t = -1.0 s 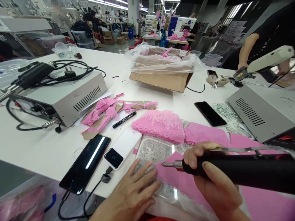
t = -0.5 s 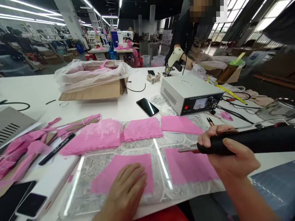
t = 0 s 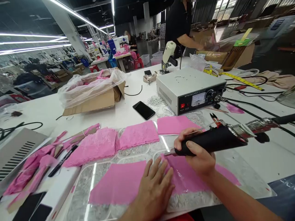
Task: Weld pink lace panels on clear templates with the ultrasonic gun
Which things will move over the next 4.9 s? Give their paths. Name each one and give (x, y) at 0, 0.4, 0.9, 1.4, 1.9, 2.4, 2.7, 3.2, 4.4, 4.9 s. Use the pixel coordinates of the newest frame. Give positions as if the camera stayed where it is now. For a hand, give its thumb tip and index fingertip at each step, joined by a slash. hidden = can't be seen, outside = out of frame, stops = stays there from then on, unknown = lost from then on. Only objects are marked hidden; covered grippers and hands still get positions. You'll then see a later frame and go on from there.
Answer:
black ultrasonic welding gun: (214, 140) (209, 141) (208, 140) (205, 138) (212, 139) (210, 143) (213, 142) (212, 147) (233, 141) (266, 140)
left hand: (169, 181)/(173, 170) (168, 180)/(171, 169) (168, 180)/(172, 169) (168, 181)/(171, 168) (171, 189)/(172, 181) (174, 192)/(173, 183) (176, 195)/(174, 187) (177, 197)/(174, 189) (168, 177)/(171, 164) (170, 177)/(170, 164)
right hand: (187, 140)/(186, 136) (185, 141)/(184, 136) (183, 140)/(183, 136) (182, 141)/(182, 137) (190, 143)/(189, 139) (186, 149)/(186, 146) (190, 150)/(188, 146) (190, 157)/(187, 152) (206, 140)/(205, 137) (228, 138)/(228, 134)

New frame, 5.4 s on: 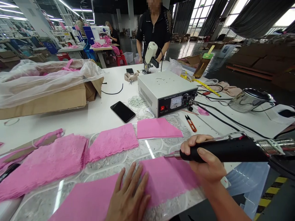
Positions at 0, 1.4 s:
black ultrasonic welding gun: (228, 150) (277, 162)
left hand: (147, 190)/(149, 174) (140, 186)/(146, 173)
right hand: (199, 147)/(199, 144) (234, 154)/(233, 149)

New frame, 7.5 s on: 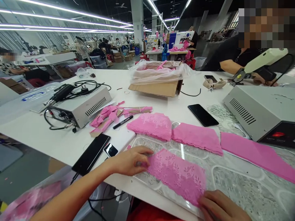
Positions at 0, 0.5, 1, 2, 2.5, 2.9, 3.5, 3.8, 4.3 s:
pink lace panel with mesh layer: (173, 177) (180, 159) (150, 121) stops
pink lace panel with mesh layer: (175, 173) (180, 157) (150, 120) (147, 120) stops
pink lace piece: hidden hidden (200, 131) (189, 132) (182, 154) (172, 165) stops
pink lace piece: hidden hidden hidden hidden (195, 131) (195, 131) (191, 131) (192, 131) (208, 124)
left hand: (144, 169)/(148, 170) (149, 137)/(150, 141) (134, 118)/(133, 122) (180, 131)/(179, 127) (156, 159)/(156, 161) (175, 139)/(172, 139) (177, 132)/(177, 134) (180, 133)/(179, 135) (213, 139)/(200, 136)

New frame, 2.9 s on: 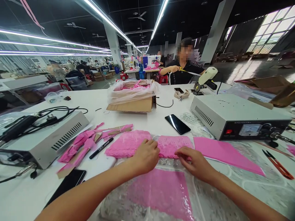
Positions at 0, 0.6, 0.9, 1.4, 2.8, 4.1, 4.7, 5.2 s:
pink lace piece: (170, 146) (169, 145) (170, 145) (183, 136) (254, 203) stops
plain pink mesh piece: hidden hidden hidden (247, 154) (223, 146) (221, 147) (218, 145) (229, 147)
plain pink mesh piece: hidden hidden hidden hidden (218, 145) (219, 146) (216, 145) (226, 146)
left hand: (157, 157)/(155, 157) (158, 148)/(159, 150) (161, 149)/(161, 151) (190, 148)/(179, 148) (209, 152)/(207, 147) (211, 151)/(207, 147) (210, 148)/(207, 145) (219, 156)/(215, 153)
right hand: (180, 157)/(176, 158) (170, 152)/(166, 148) (165, 145)/(163, 149) (187, 131)/(188, 131) (240, 159)/(234, 160) (240, 158)/(234, 160) (219, 154)/(215, 152) (250, 164)/(241, 162)

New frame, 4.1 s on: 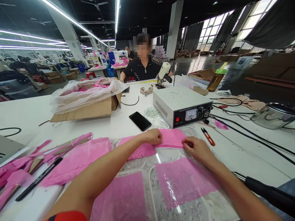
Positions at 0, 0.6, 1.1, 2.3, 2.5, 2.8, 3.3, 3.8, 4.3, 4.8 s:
plain pink mesh piece: (171, 138) (169, 137) (173, 137) (184, 174) (187, 175) (190, 175) (180, 179) (178, 179) (184, 178) (197, 178)
plain pink mesh piece: (171, 137) (169, 136) (173, 137) (186, 174) (189, 174) (193, 175) (183, 179) (184, 178) (182, 176) (162, 181)
left hand: (165, 143)/(164, 140) (165, 141)/(164, 138) (167, 148)/(166, 146) (172, 187)/(172, 196) (173, 187)/(172, 195) (188, 177)/(188, 185) (211, 172)/(209, 173) (208, 168)/(214, 174) (204, 161)/(204, 163) (148, 171)/(143, 170)
right hand: (185, 143)/(182, 145) (170, 145)/(168, 143) (190, 147)/(185, 147) (216, 179)/(207, 178) (223, 179)/(213, 175) (226, 179)/(219, 177) (227, 180)/(219, 178) (227, 181)/(220, 181) (230, 183)/(221, 181) (173, 198)/(169, 187)

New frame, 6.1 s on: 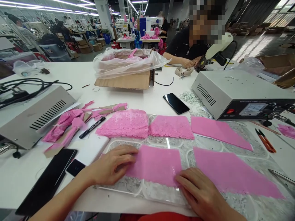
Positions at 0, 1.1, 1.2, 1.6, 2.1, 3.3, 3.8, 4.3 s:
plain pink mesh piece: (230, 173) (212, 167) (212, 166) (208, 164) (208, 164) (213, 167) (213, 166) (211, 164)
plain pink mesh piece: (154, 165) (176, 151) stops
left hand: (125, 166)/(135, 166) (207, 164)/(215, 162) (207, 167)/(217, 164) (206, 170)/(220, 166) (206, 172)/(219, 169) (212, 179)/(207, 179) (213, 178)/(206, 181) (215, 177)/(212, 182)
right hand: (185, 180)/(175, 181) (282, 184)/(273, 186) (282, 185)/(273, 187) (273, 182)/(266, 183) (273, 180)/(267, 183) (271, 182)/(271, 185) (273, 182)/(271, 185) (278, 180)/(271, 179)

